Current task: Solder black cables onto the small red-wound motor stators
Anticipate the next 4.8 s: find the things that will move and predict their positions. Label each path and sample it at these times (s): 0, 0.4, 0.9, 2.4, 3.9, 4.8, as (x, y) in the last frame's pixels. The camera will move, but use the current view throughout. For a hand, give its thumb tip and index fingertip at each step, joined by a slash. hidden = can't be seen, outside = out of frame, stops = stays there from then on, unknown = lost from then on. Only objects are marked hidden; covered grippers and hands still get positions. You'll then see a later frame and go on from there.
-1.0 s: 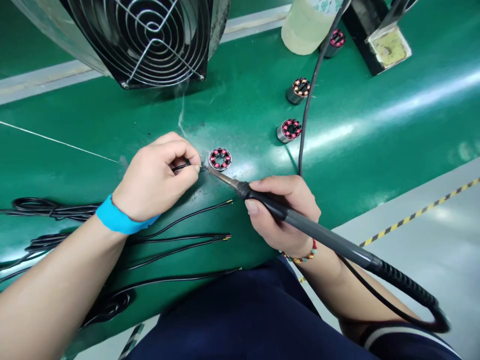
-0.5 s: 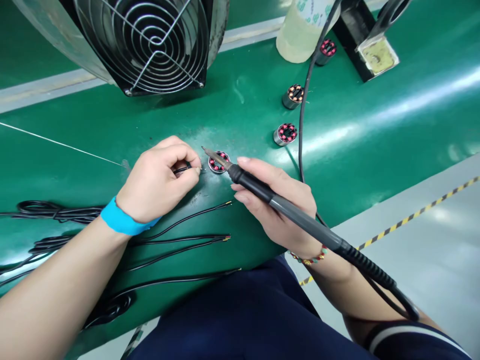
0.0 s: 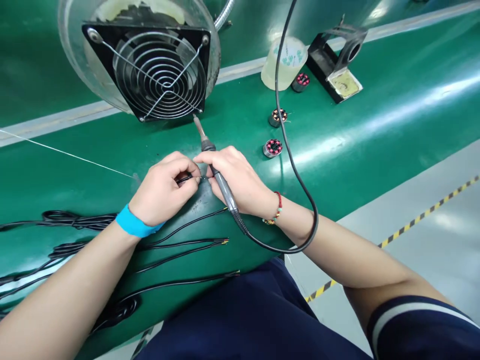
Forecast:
soldering iron: (221, 182) (222, 177) (224, 180) (221, 179) (224, 177) (240, 171)
red-wound motor stator: (216, 174) (215, 175) (215, 176) hidden hidden (228, 164)
bundled black cable: (83, 220) (70, 219) (74, 221) (73, 222) (78, 221) (110, 211)
left hand: (195, 180)/(198, 179) (194, 175)/(189, 181) (203, 177)/(200, 181) (205, 179)/(198, 181) (209, 183)/(208, 190) (110, 173)/(106, 172)
right hand: (213, 176)/(194, 163) (214, 180)/(199, 157) (216, 182)/(199, 158) (215, 178)/(197, 162) (213, 175)/(200, 157) (228, 169)/(221, 144)

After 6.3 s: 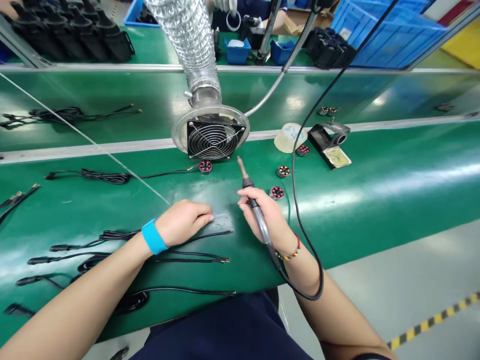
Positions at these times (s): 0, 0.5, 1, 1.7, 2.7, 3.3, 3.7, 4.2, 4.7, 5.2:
soldering iron: (255, 207) (285, 203) (245, 207) (234, 208) (234, 211) (227, 216) (227, 217) (232, 216) (236, 216) (240, 213)
red-wound motor stator: (277, 193) (271, 193) (225, 209) (222, 209) (220, 209) (220, 216) (217, 216) (221, 213) (223, 213) (226, 209)
thin silver solder wire: (86, 138) (86, 138) (84, 153) (108, 164) (133, 176) (140, 169) (132, 176) stops
left hand: (214, 215)/(208, 227) (220, 214)/(213, 225) (209, 203)/(213, 205) (207, 212)/(212, 206) (217, 206)/(211, 215) (218, 208)/(208, 214) (213, 200)/(207, 207) (217, 205)/(209, 213) (215, 201)/(209, 206) (217, 205)/(211, 210)
right hand: (244, 203)/(238, 193) (273, 196)/(269, 186) (230, 211)/(230, 191) (220, 217)/(221, 194) (221, 219)/(219, 192) (221, 220)/(210, 202) (221, 222)/(212, 200) (226, 219)/(217, 199) (227, 219)/(219, 198) (231, 215)/(224, 194)

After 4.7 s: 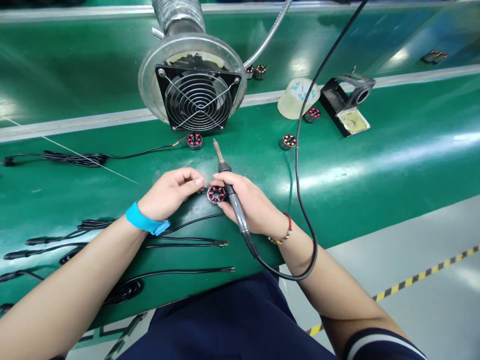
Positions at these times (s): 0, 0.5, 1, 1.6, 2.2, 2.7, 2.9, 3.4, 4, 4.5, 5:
soldering iron: (233, 197) (237, 193) (249, 184) (251, 187) (245, 190) (246, 190) (267, 192) (284, 198) (278, 199) (237, 195) (235, 192)
red-wound motor stator: (217, 194) (221, 189) (226, 187) stops
bundled black cable: (96, 224) (96, 224) (104, 224) (108, 222) (104, 224) stops
left hand: (206, 181)/(200, 187) (208, 185)/(203, 192) (212, 200)/(208, 203) (213, 186)/(212, 205) (218, 196)/(214, 204) (207, 187)/(206, 193) (207, 187)/(208, 193) (205, 187)/(206, 193) (205, 186)/(207, 191) (206, 185)/(207, 191) (203, 185)/(203, 187)
right hand: (222, 200)/(210, 177) (227, 196)/(216, 172) (235, 188)/(227, 164) (221, 189)/(230, 160) (221, 194)/(224, 167) (231, 185)/(224, 162) (236, 180)/(234, 165) (241, 184)/(241, 190) (242, 182)/(240, 177) (218, 186)/(209, 168) (219, 188)/(209, 169)

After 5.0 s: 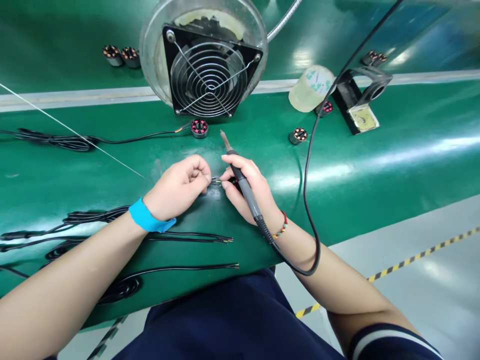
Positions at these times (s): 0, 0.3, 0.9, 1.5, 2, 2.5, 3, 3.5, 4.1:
soldering iron: (245, 187) (247, 187) (246, 186) (252, 187) (317, 203) (307, 202) (259, 196) (243, 187) (243, 189)
bundled black cable: (94, 216) (94, 216) (97, 216) (104, 216) (109, 213) (110, 213) (107, 213) (101, 215) (100, 217)
left hand: (210, 177)/(209, 180) (212, 178)/(211, 182) (211, 183)/(213, 188) (209, 182)/(212, 187) (210, 182)/(212, 188) (210, 182)/(212, 188) (210, 181)/(213, 186) (213, 181)/(214, 184) (209, 184)/(215, 190)
right hand: (226, 181)/(218, 160) (225, 183)/(219, 159) (228, 183)/(218, 158) (233, 177)/(223, 156) (262, 188)/(248, 189) (262, 186)/(248, 183) (235, 180)/(226, 165) (225, 184)/(219, 161) (227, 188)/(219, 161)

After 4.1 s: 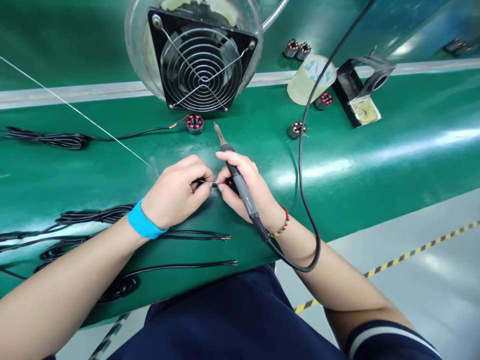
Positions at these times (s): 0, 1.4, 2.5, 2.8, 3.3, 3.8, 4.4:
soldering iron: (240, 185) (309, 203) (258, 188) (235, 180) (236, 182) (235, 180) (261, 181)
red-wound motor stator: (229, 183) (229, 178) (226, 177) (225, 179) (225, 181) (228, 180) (198, 150)
bundled black cable: (90, 216) (101, 213) (98, 213) (95, 214) (82, 215) (91, 215) (79, 220)
left hand: (205, 180)/(212, 187) (207, 183)/(208, 188) (206, 182)/(209, 187) (205, 181)/(208, 185) (204, 175)/(200, 182) (214, 175)/(210, 185) (186, 143)/(184, 140)
right hand: (223, 184)/(214, 156) (259, 187)/(248, 193) (234, 175)/(225, 156) (223, 181)/(211, 162) (222, 186)/(214, 159) (223, 182)/(213, 162) (239, 177)/(237, 152)

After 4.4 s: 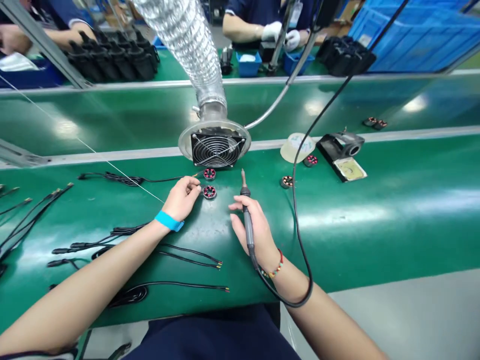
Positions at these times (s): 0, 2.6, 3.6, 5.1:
soldering iron: (247, 220) (242, 206) (254, 211) (230, 224)
copper-wound motor stator: hidden hidden (239, 209) (219, 220)
thin silver solder wire: (86, 148) hidden (76, 141) (124, 180)
left hand: (201, 187)/(201, 184) (165, 131)/(161, 131) (206, 173)/(212, 187) (213, 209)/(208, 218)
right hand: (233, 215)/(231, 198) (242, 207)/(231, 191) (247, 207)/(239, 193) (218, 226)/(214, 208)

